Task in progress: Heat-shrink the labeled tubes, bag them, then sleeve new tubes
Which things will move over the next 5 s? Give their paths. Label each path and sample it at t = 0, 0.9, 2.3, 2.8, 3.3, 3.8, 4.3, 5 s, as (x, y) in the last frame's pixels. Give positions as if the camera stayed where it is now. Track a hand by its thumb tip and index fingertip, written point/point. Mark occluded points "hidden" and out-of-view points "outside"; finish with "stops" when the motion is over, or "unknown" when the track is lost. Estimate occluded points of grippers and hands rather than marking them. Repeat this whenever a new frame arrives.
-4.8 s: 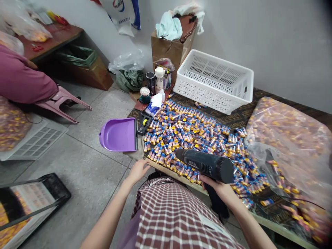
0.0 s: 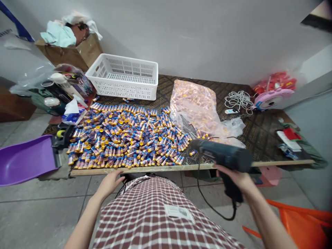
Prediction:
black heat gun: hidden (181, 141) (134, 107) (160, 105) (154, 104) (127, 101) (146, 100) (123, 103)
pile of blue and yellow labeled tubes: (127, 137) (127, 137) (127, 137) (130, 135) (130, 134) (124, 132) stops
left hand: (124, 176)/(124, 172) (117, 188)/(117, 183) (95, 157)/(99, 154) (110, 112)/(104, 109) (128, 107)/(126, 102) (97, 133)/(88, 129) unknown

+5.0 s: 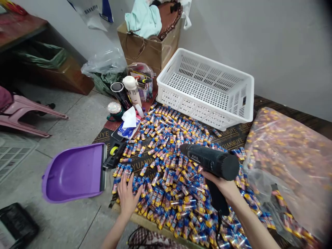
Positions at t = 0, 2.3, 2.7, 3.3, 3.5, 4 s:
black heat gun: (213, 162) hidden hidden (287, 238) (276, 242) (267, 226)
pile of blue and yellow labeled tubes: (177, 172) (183, 180) (199, 188) (213, 201) (212, 199) (224, 203)
left hand: (140, 185)/(134, 174) (214, 206)/(220, 190) (196, 174)/(202, 166) (173, 180)/(171, 170) (185, 190)/(186, 182) (185, 168)/(186, 162)

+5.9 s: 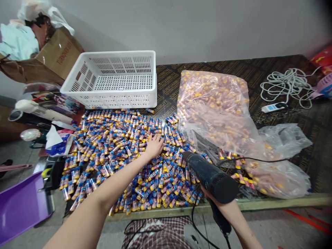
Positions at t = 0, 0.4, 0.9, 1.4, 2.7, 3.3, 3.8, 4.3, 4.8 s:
black heat gun: (210, 177) (235, 193) (256, 211) (211, 185) (154, 229) (218, 227) outside (218, 216) (212, 207)
pile of blue and yellow labeled tubes: (130, 159) (135, 162) (140, 167) (146, 183) (85, 210) (87, 193) (110, 183) (118, 187) (105, 201)
left hand: (165, 149)/(165, 142) (162, 167)/(165, 157) (182, 165)/(186, 156) (152, 169)/(153, 161) (115, 222)/(119, 212) (157, 220)/(165, 211) (164, 185)/(172, 178) (156, 161)/(162, 153) (145, 207)/(146, 192)
right hand: (205, 188)/(207, 181) (224, 208)/(222, 203) (240, 220)/(234, 215) (205, 203)/(206, 199) outside/(153, 224) (200, 241)/(203, 236) outside (205, 229)/(209, 230) (199, 224)/(201, 218)

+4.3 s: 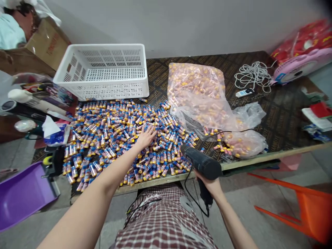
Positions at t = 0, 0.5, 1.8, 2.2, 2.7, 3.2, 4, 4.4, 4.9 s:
black heat gun: (202, 163) (197, 158) (157, 155) (136, 158) (131, 141) (107, 169) (112, 145) (121, 175) (97, 165)
pile of blue and yellow labeled tubes: (127, 143) (130, 144) (127, 139) (126, 138) (126, 138) (127, 134) stops
left hand: (153, 138)/(157, 132) (146, 175)/(146, 164) (104, 178)/(89, 175) (113, 173)/(97, 171) (105, 174)/(99, 169) (84, 189)/(82, 184) (85, 196)/(83, 190) (83, 183)/(83, 179) (74, 185)/(78, 179)
right hand: (194, 172)/(197, 174) (189, 169)/(191, 169) (149, 169)/(155, 168) (129, 174)/(135, 170) (123, 155)/(131, 153) (103, 182)/(111, 176) (107, 159)/(115, 152) (118, 188)/(125, 177) (89, 182)/(101, 170)

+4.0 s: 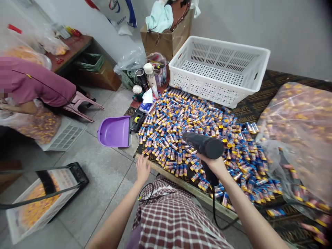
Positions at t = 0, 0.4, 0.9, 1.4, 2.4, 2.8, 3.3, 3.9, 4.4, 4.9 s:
black heat gun: (204, 145) (199, 176) (182, 152) (178, 133) (230, 159) (221, 162) (206, 144) (247, 161) (245, 158) (230, 119)
pile of blue and yellow labeled tubes: (197, 131) (197, 131) (197, 131) (197, 131) (187, 136) (191, 136) (188, 135) (185, 137) (189, 139) (191, 138)
left hand: (149, 162)/(149, 156) (150, 151)/(150, 147) (144, 148)/(147, 144) (146, 141)/(149, 139) (176, 138)/(182, 130) (175, 126)/(179, 121) (159, 122)/(161, 119) (184, 133)/(188, 133) (186, 133)/(188, 132) (168, 131)/(171, 129)
right hand: (198, 155)/(200, 151) (198, 187)/(199, 179) (174, 163)/(181, 157) (169, 141)/(178, 136) (210, 158)/(217, 159) (204, 162)/(206, 165) (193, 149)/(196, 152) (227, 161)/(227, 163) (230, 160)/(230, 165) (219, 124)/(218, 128)

